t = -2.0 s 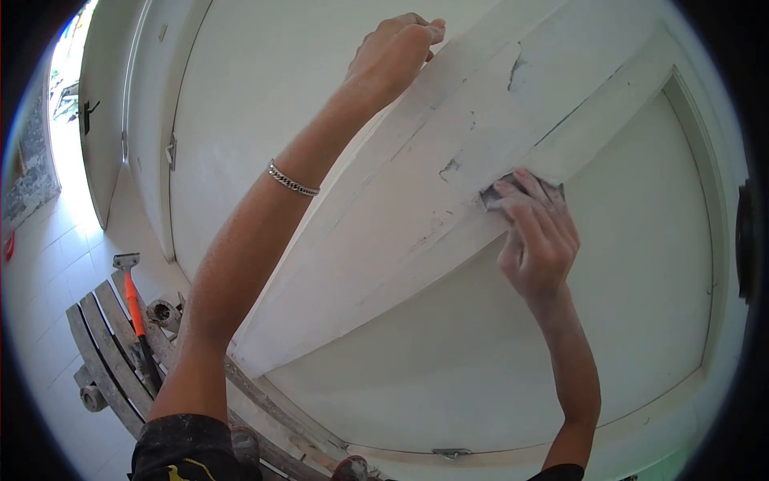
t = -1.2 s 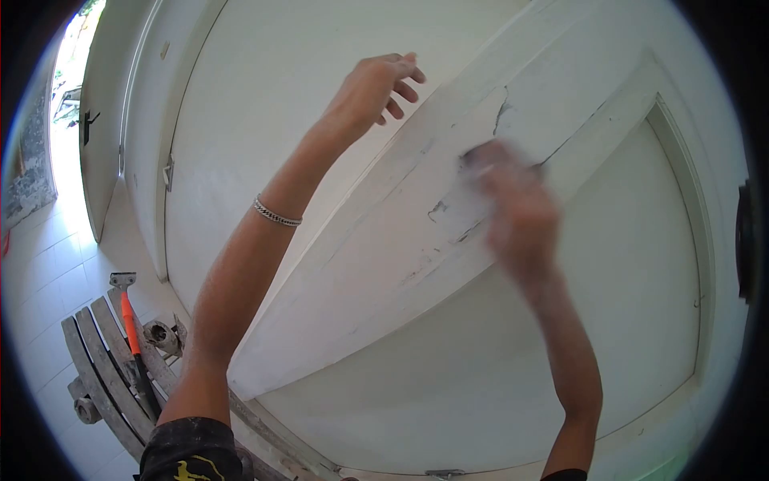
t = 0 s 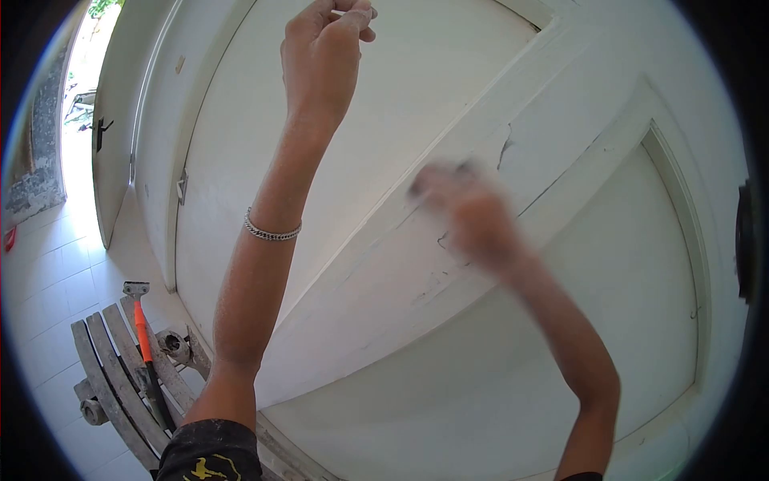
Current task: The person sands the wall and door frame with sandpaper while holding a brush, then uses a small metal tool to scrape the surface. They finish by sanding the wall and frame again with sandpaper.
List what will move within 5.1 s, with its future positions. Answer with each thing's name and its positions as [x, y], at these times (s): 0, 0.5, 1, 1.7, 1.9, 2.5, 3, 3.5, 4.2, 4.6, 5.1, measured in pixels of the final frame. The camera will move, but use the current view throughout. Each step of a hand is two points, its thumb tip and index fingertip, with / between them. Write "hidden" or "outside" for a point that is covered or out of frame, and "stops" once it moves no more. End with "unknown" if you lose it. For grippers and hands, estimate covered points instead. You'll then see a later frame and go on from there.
folded dusty sandpaper: [442, 183] [434, 185] [507, 147] [418, 213] [442, 189] [440, 196] [362, 278] [377, 244] [462, 178] [459, 196] [472, 186]
left hand: [362, 9]/[370, 20] [391, 17]/[397, 32] [379, 15]/[386, 33] [406, 16]/[408, 35] [405, 19]/[406, 37] [400, 21]/[402, 34] [406, 27]/[417, 39] [392, 35]/[388, 36] [389, 44]/[393, 47] [414, 50]/[414, 57] [420, 52]/[416, 63]
right hand: [447, 201]/[427, 180] [443, 207]/[417, 185] [509, 178]/[497, 133] [414, 235]/[405, 208] [426, 226]/[418, 203] [436, 221]/[418, 196] [359, 290]/[353, 278] [366, 264]/[361, 247] [465, 199]/[454, 166] [463, 220]/[446, 182] [470, 210]/[461, 172]

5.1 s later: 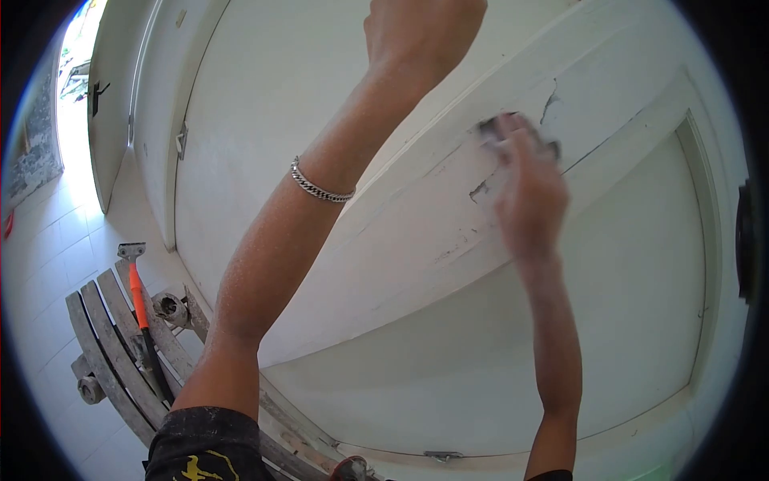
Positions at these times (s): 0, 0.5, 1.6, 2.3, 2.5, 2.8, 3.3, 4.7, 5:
folded dusty sandpaper: [514, 137] [463, 208] [456, 239] [496, 244] [478, 251] [514, 234] [485, 250] [499, 242] [471, 271]
left hand: outside outside outside/[515, 7] outside/[494, 11] outside/[493, 9] outside/[492, 16] outside/[495, 10] [528, 6]/[525, 22] outside/[515, 8]
right hand: [510, 163]/[505, 120] [458, 229]/[446, 205] [454, 257]/[443, 245] [480, 270]/[474, 260] [488, 272]/[468, 260] [502, 260]/[493, 249] [483, 268]/[472, 259] [498, 268]/[488, 253] [486, 287]/[471, 275]

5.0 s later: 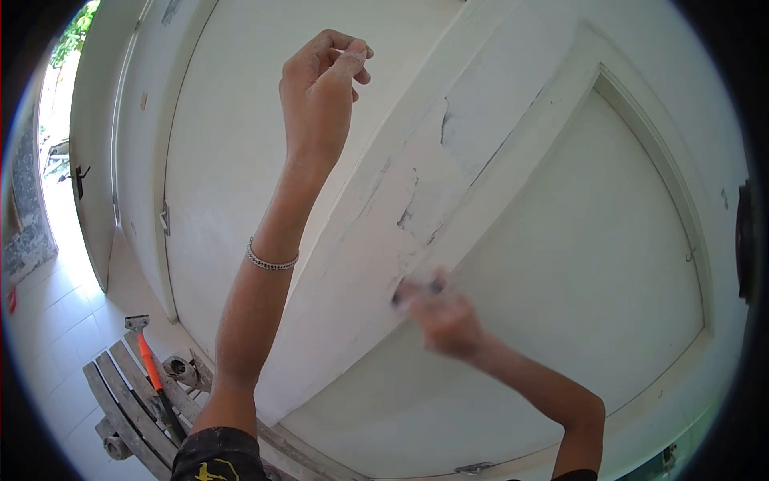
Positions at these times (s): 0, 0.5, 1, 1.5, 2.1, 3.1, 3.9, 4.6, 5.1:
folded dusty sandpaper: [419, 290] [402, 275] [413, 269] [341, 333] [384, 284] [367, 284] [348, 264] [330, 331] [335, 312]
left hand: [359, 44]/[370, 59] [362, 48]/[370, 62] [348, 48]/[358, 61] [359, 52]/[364, 66] [371, 69]/[373, 79] [351, 45]/[356, 60] [324, 19]/[334, 34] [347, 36]/[358, 52] [352, 46]/[363, 61]
right hand: [438, 301]/[420, 293] [398, 293]/[390, 290] [405, 302]/[392, 295] [356, 325]/[347, 319] [387, 303]/[374, 290] [360, 302]/[350, 285] [343, 278]/[337, 257] [327, 340]/[316, 326] [335, 319]/[325, 301]

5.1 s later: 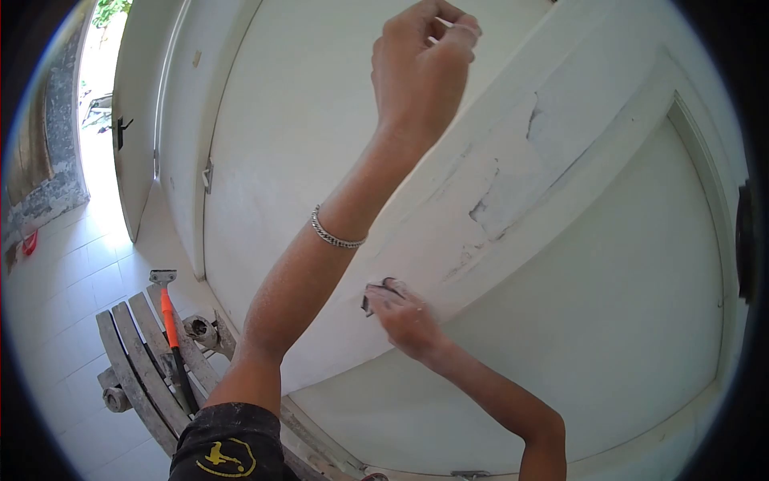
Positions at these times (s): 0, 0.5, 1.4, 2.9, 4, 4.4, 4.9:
folded dusty sandpaper: [383, 296] [420, 235] [561, 131] [589, 111] [599, 113] [604, 41] [470, 214]
left hand: [465, 17]/[472, 35] [470, 11]/[476, 32] [469, 13]/[475, 31] [472, 13]/[479, 29] [479, 5]/[482, 29] outside/[488, 21] outside
right hand: [382, 304]/[374, 283] [417, 252]/[414, 227] [561, 158]/[551, 126] [595, 141]/[586, 105] [603, 141]/[589, 105] [610, 61]/[598, 33] [471, 243]/[465, 212]

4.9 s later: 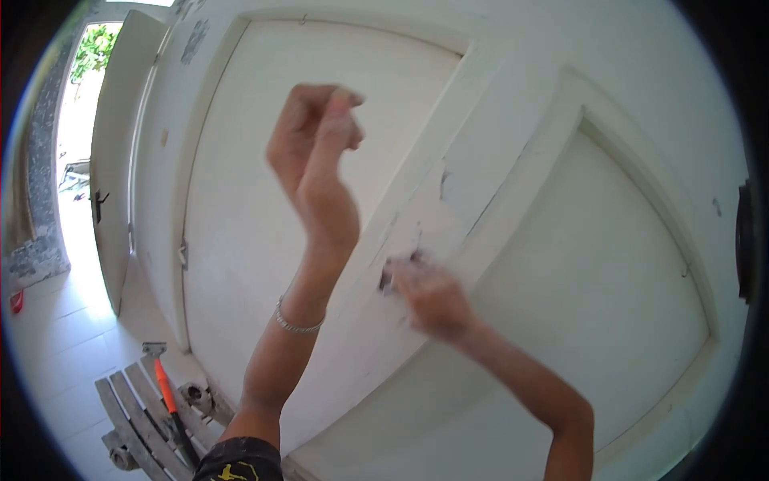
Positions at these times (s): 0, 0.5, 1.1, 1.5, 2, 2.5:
folded dusty sandpaper: [402, 272] [473, 112] [501, 70] [482, 94] [482, 87] [409, 219]
left hand: [335, 99]/[358, 104] [297, 121]/[322, 124] [339, 134]/[375, 132] [341, 128]/[371, 132] [348, 128]/[377, 132] [342, 119]/[375, 125]
right hand: [408, 295]/[398, 271] [485, 122]/[479, 118] [505, 80]/[500, 71] [502, 96]/[486, 82] [504, 103]/[476, 81] [416, 252]/[398, 244]

